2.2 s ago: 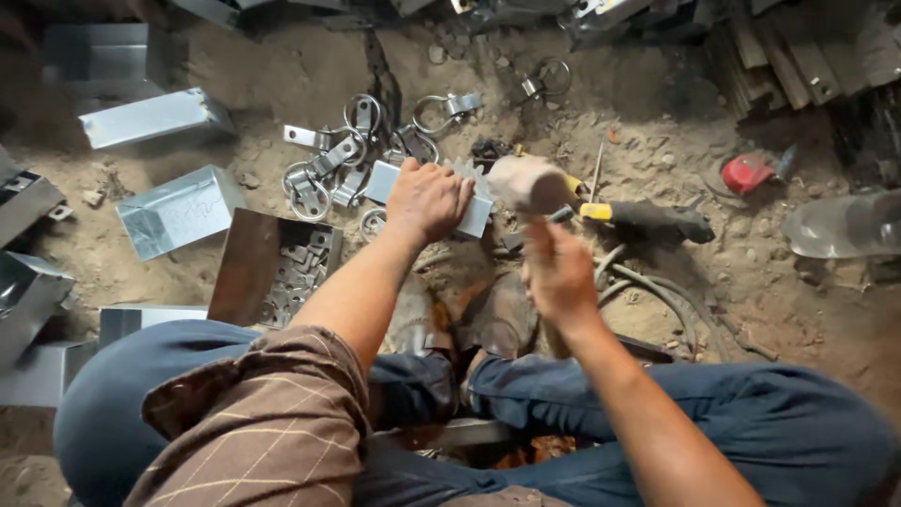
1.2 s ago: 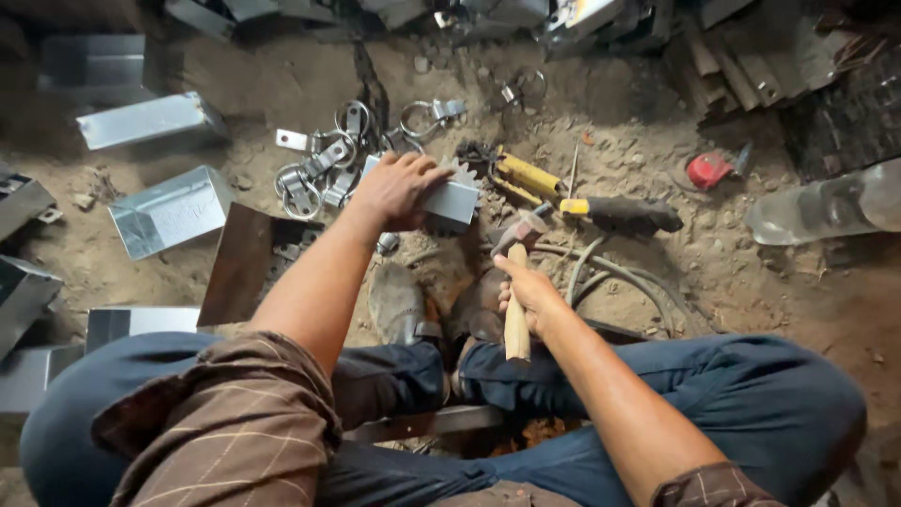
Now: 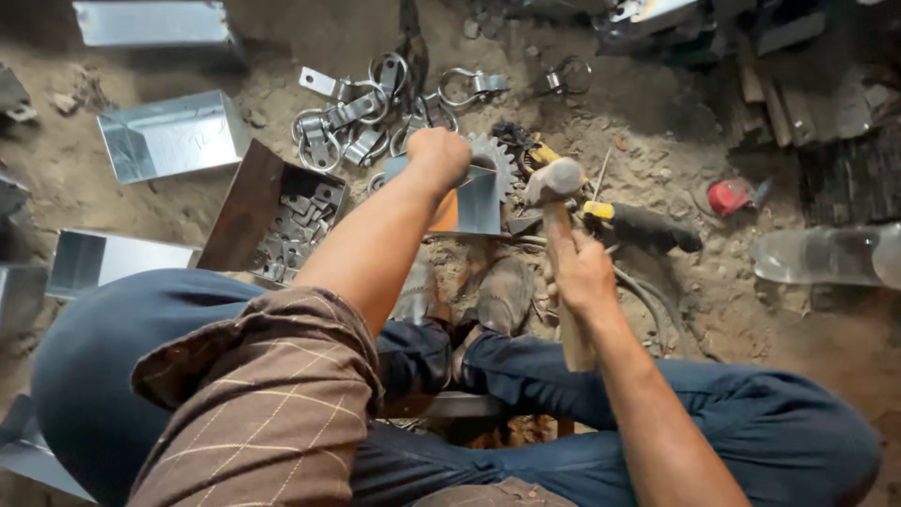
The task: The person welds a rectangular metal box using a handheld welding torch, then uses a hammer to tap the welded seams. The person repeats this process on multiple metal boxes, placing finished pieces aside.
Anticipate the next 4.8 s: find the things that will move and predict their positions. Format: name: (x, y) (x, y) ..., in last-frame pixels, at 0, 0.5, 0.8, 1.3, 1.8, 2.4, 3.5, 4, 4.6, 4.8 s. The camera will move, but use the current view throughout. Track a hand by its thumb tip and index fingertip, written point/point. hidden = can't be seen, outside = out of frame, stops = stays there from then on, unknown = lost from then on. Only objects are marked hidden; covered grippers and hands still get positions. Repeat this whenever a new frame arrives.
rectangular sheet-metal box: (445, 197) (456, 184) (459, 153) (448, 160) (445, 160) (449, 161) (449, 162) (452, 155) (458, 162) (463, 157)
wooden-handled hammer: (562, 237) (554, 198) (582, 199) (573, 204) (536, 208) (551, 196) (561, 222) (571, 210) (583, 207) (584, 204)
left hand: (451, 161)/(454, 160) (462, 157)/(462, 156) (467, 145)/(472, 132) (464, 158)/(469, 148) (467, 159)/(467, 153) (467, 158)/(467, 154) (467, 156)/(469, 148) (469, 145)/(470, 137) (477, 138)/(472, 120) (475, 200)/(479, 179)
right hand: (557, 228)/(550, 254) (549, 195)/(545, 219) (583, 184)/(565, 219) (558, 204)/(553, 228) (518, 186)/(529, 190) (542, 182)/(549, 201) (552, 212)/(547, 238) (562, 195)/(553, 223) (578, 189)/(567, 220) (579, 182)/(565, 217)

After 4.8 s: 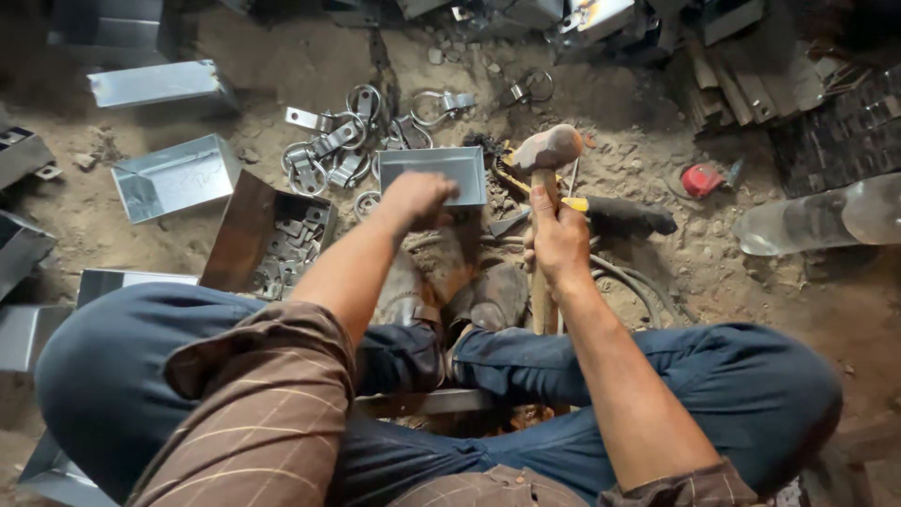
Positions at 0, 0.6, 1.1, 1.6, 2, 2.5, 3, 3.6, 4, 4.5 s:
rectangular sheet-metal box: (432, 177) (427, 173) (427, 177) (422, 173) (432, 177) (464, 144) (441, 154) (442, 162) (443, 151) (448, 164)
wooden-handled hammer: (545, 206) (564, 202) (524, 212) (511, 221) (529, 270) (524, 265) (544, 181) (502, 226) (476, 237) (546, 205)
left hand: (448, 216)/(450, 196) (453, 155)/(438, 165) (452, 160)/(441, 169) (452, 158)/(439, 165) (454, 205)/(449, 162) (475, 185)/(472, 165) (466, 194)/(466, 186) (469, 196)/(461, 200) (470, 203)/(461, 205) (468, 211)/(456, 209)
right hand: (537, 186)/(530, 220) (565, 202)/(547, 226) (515, 205)/(515, 223) (501, 202)/(511, 219) (519, 276)/(539, 284) (518, 267)/(536, 282) (537, 198)/(529, 184) (488, 227)/(482, 223) (474, 244)/(469, 230) (545, 202)/(534, 218)

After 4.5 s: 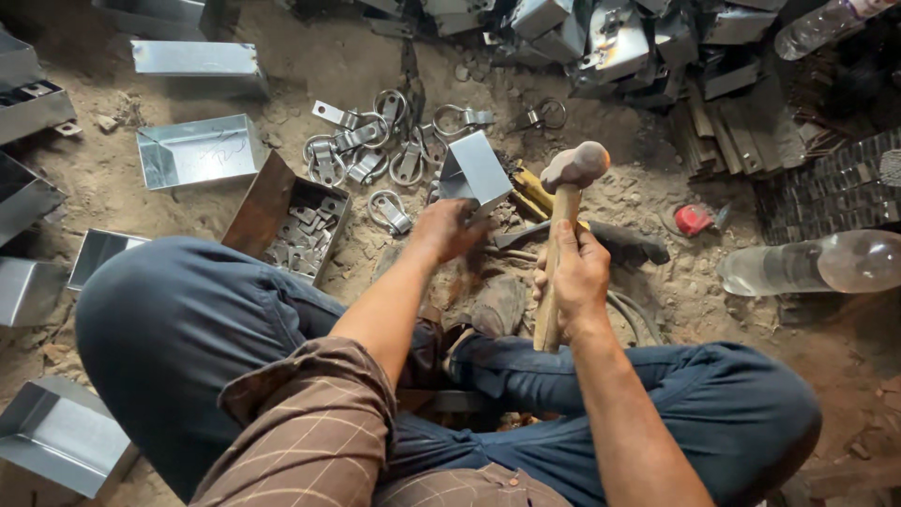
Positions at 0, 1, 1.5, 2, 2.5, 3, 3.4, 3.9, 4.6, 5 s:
rectangular sheet-metal box: (474, 173) (486, 191) (485, 196) (498, 190) (498, 190) (437, 188) (435, 182) (436, 186) (440, 184) (453, 173)
wooden-handled hammer: (565, 223) (530, 223) (512, 233) (512, 246) (541, 242) (562, 239) (515, 232) (512, 242) (534, 285) (533, 292)
left hand: (487, 219)/(474, 216) (471, 206)/(458, 178) (470, 209)/(462, 181) (471, 208)/(462, 179) (464, 189)/(469, 164) (461, 188)/(465, 178) (459, 188)/(463, 181) (462, 188)/(463, 181) (461, 184)/(463, 176) (459, 196)/(487, 162)
right hand: (565, 220)/(552, 233) (532, 223)/(521, 232) (507, 240)/(500, 236) (509, 253)/(509, 238) (542, 246)/(529, 239) (564, 240)/(550, 237) (511, 229)/(503, 236) (504, 245)/(498, 239) (522, 291)/(539, 292) (570, 253)/(585, 255)

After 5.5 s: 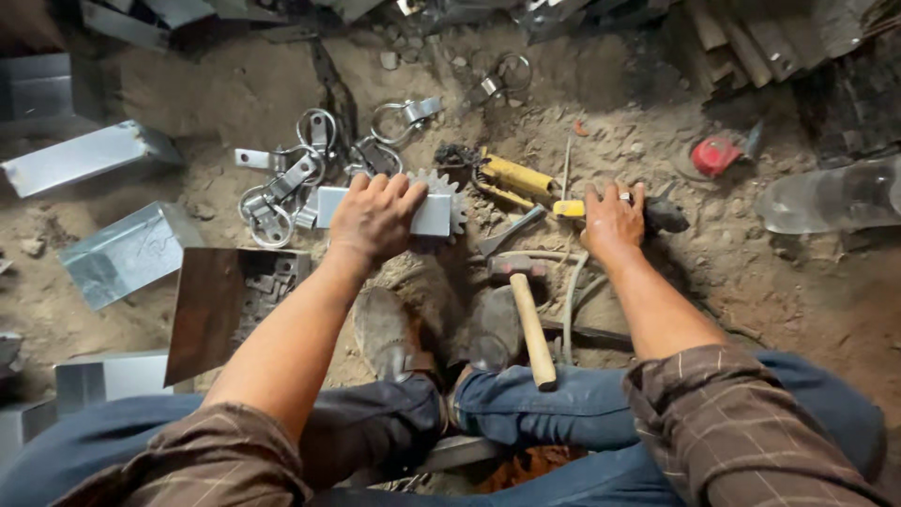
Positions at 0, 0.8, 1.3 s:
rectangular sheet-metal box: (384, 213) (398, 222) (406, 219)
wooden-handled hammer: (527, 308) (459, 322) (442, 300)
left hand: (407, 209)/(416, 193) (431, 174)/(411, 201) (438, 177)/(424, 197)
right hand: (584, 229)/(588, 190) (465, 349)/(467, 318) (436, 319)/(441, 283)

